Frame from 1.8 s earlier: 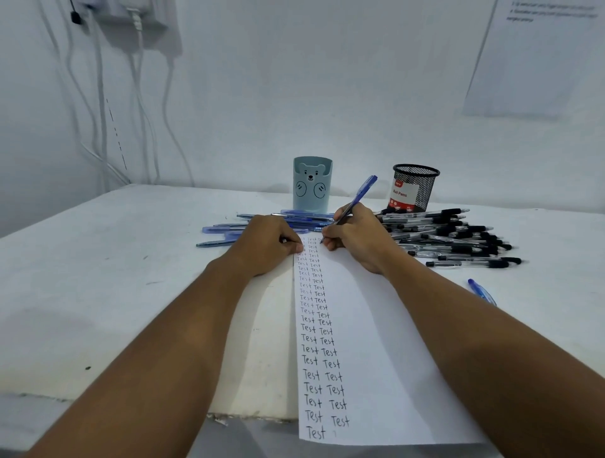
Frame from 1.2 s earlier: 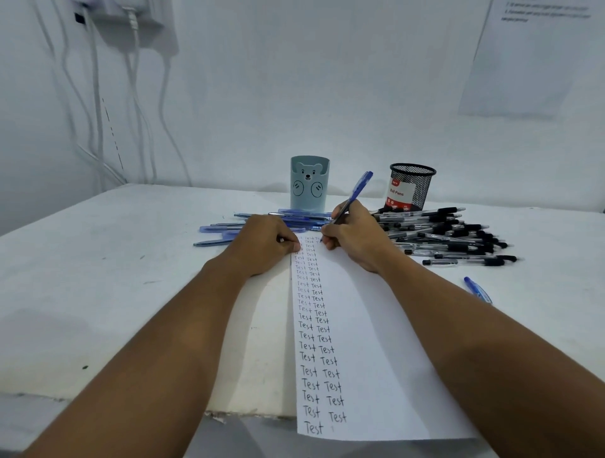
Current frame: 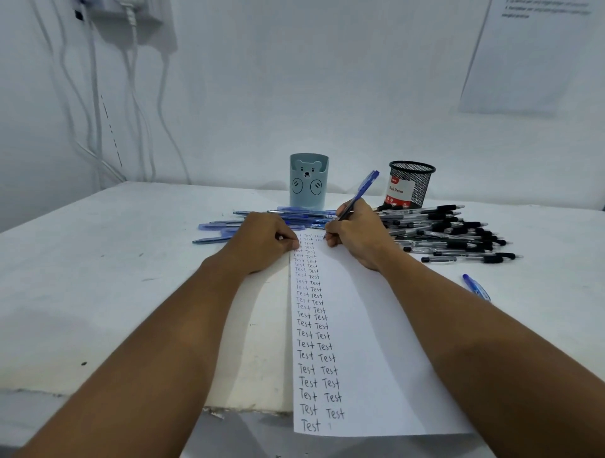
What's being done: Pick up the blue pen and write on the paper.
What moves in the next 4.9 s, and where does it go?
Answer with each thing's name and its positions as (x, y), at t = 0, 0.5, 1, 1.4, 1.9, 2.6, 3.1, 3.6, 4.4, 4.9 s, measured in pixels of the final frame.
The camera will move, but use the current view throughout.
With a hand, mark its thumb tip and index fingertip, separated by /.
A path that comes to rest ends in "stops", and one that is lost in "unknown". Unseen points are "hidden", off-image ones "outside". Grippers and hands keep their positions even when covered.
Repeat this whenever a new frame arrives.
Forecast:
blue retractable pen: (354, 201) (355, 199) (367, 180) (356, 184) (374, 168) (459, 300) (473, 306) (473, 306) (459, 280) (459, 280)
blue retractable pen: (223, 240) (223, 240) (223, 240) (213, 238) (289, 208) (333, 267) (333, 267) (329, 257) (339, 227) (346, 224)
left hand: (297, 242)/(298, 238) (291, 232)/(295, 232) (249, 227)/(263, 222) (265, 229)/(264, 229) (273, 215)/(271, 207) (311, 242)/(317, 238) (310, 240)/(315, 237) (304, 241)/(313, 233) (310, 228)/(312, 226) (302, 228)/(305, 224)
right hand: (330, 228)/(338, 216) (332, 226)/(340, 215) (359, 180)/(349, 192) (354, 179)/(350, 188) (377, 169)/(378, 182) (464, 283)/(451, 269) (464, 291)/(473, 286) (460, 274)/(472, 269) (336, 229)/(332, 225) (357, 214)/(354, 217)

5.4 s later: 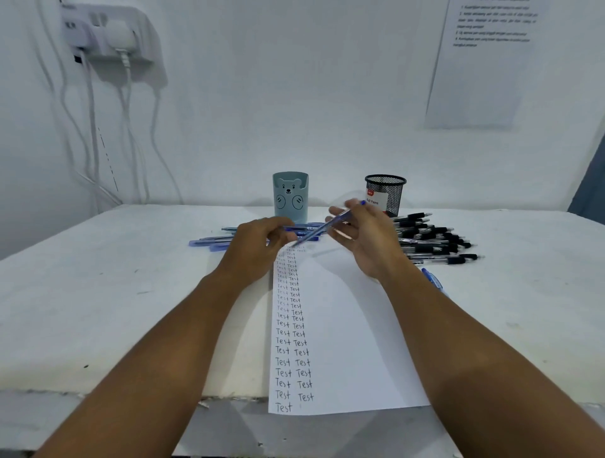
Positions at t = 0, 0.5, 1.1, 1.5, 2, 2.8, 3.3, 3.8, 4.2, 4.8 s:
blue retractable pen: (327, 225) (378, 237) (356, 219) (337, 217) (330, 216) (326, 216) (324, 216) (327, 218) (328, 217) (332, 218)
left hand: (291, 234)/(292, 224) (283, 252)/(283, 250) stops
right hand: (348, 201)/(344, 204) (390, 204)/(391, 200) (358, 207)/(359, 204) (317, 229)/(334, 213) (306, 237)/(319, 224) (303, 241)/(314, 228) (304, 241)/(312, 228) (306, 243)/(315, 229) (309, 242)/(317, 229) (312, 244)/(321, 229)

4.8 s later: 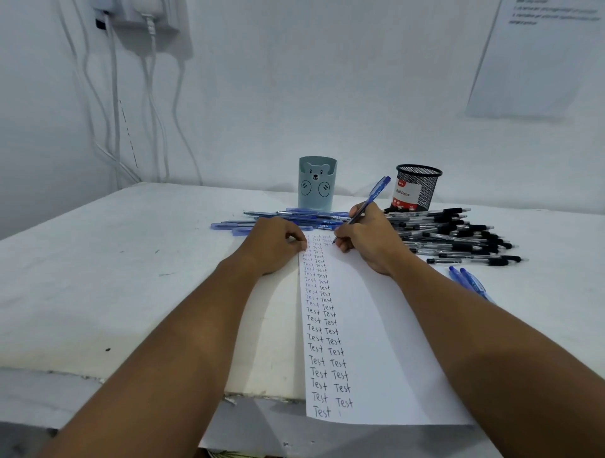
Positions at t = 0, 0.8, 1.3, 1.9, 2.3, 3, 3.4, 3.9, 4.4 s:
blue retractable pen: (363, 208) (371, 204) (380, 194) (379, 190) (390, 200) (466, 297) (472, 301) (456, 284) (456, 284)
blue capped ballpoint pen: hidden hidden hidden (282, 215) (314, 208) (321, 217) (322, 216) (323, 217) (329, 215)
left hand: (306, 240)/(306, 239) (284, 227)/(290, 227) (269, 227)/(280, 221) (263, 212)/(268, 211) (306, 209)/(309, 205) (312, 224)/(315, 224) (312, 223)/(317, 220) (313, 223)/(320, 220) (316, 220)/(324, 213)
right hand: (339, 234)/(351, 219) (343, 223)/(358, 212) (371, 179)/(364, 186) (371, 173)/(368, 182) (389, 190)/(382, 187) (455, 286)/(445, 273) (455, 284)/(467, 282) (429, 256)/(435, 257) (356, 203)/(354, 206)

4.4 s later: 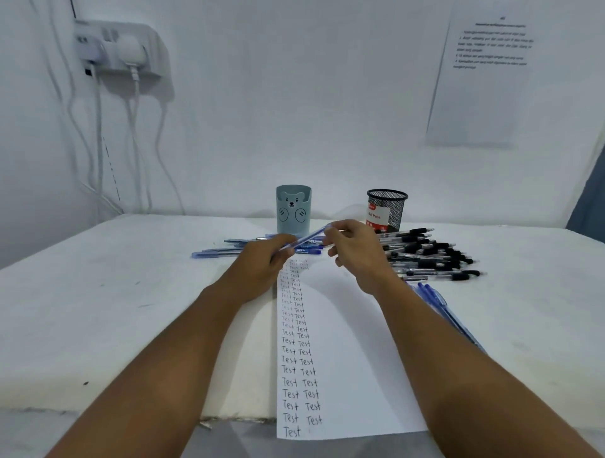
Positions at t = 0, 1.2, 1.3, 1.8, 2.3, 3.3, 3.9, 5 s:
blue capped ballpoint pen: (302, 240) (343, 235) (342, 237) (331, 237) (330, 238) (332, 238) (334, 237) (342, 236)
left hand: (291, 245)/(298, 238) (268, 248)/(270, 248) (275, 255)/(277, 255) (284, 267)/(285, 265) (285, 267)/(285, 265) (284, 268)/(285, 266) (284, 267)/(285, 265) (269, 249)/(273, 238)
right hand: (327, 228)/(326, 231) (339, 234)/(343, 229) (339, 228)/(338, 233) (309, 257)/(321, 245) (309, 258)/(319, 247) (311, 258)/(320, 247) (314, 260)/(323, 247) (320, 255)/(330, 244)

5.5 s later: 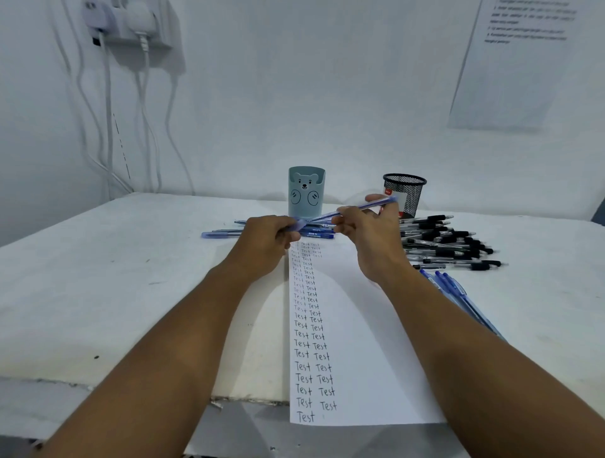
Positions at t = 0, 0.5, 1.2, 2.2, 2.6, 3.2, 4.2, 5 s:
blue capped ballpoint pen: (350, 210) (342, 214) (338, 215) (388, 205) (420, 273) (450, 307) hidden hidden
clear ballpoint pen with blue cap: (230, 235) (230, 235) (230, 235) (230, 235) (230, 235) (219, 246) (291, 225) (314, 220)
translucent blue pen cap: (298, 226) (298, 229) (305, 226) (375, 237) (433, 301) (470, 330) hidden hidden
left hand: (291, 229)/(301, 223) (296, 232)/(299, 219) (288, 230)/(295, 222) (274, 233)/(281, 233) (258, 236)/(264, 230) (253, 241)/(258, 237) (276, 220)/(280, 221) (306, 225)/(303, 227)
right hand: (344, 210)/(365, 199) (339, 213)/(361, 201) (343, 210)/(359, 199) (384, 187)/(394, 169) (399, 256)/(404, 246) (427, 290)/(431, 275) (392, 266)/(393, 260) (344, 211)/(340, 215)

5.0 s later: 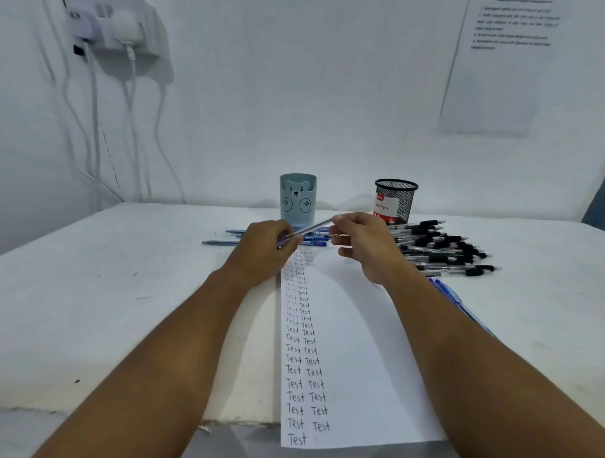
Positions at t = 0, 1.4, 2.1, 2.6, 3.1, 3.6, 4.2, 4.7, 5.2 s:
clear ballpoint pen with blue cap: (303, 231) (340, 237) (334, 234) (333, 235) (334, 234) (336, 235) (343, 234) stops
left hand: (298, 233)/(294, 236) (288, 260)/(288, 257) (288, 259)/(288, 258) (287, 258)/(289, 258) (286, 258)/(288, 257) (286, 258)/(288, 257) (286, 259)/(288, 259) (286, 259)/(289, 259) (286, 255)/(284, 251)
right hand: (335, 219)/(332, 223) (325, 235)/(334, 234) (316, 254)/(325, 242) (315, 253)/(324, 243) (315, 253)/(324, 243) (318, 255)/(326, 243) (324, 254)/(332, 242) stops

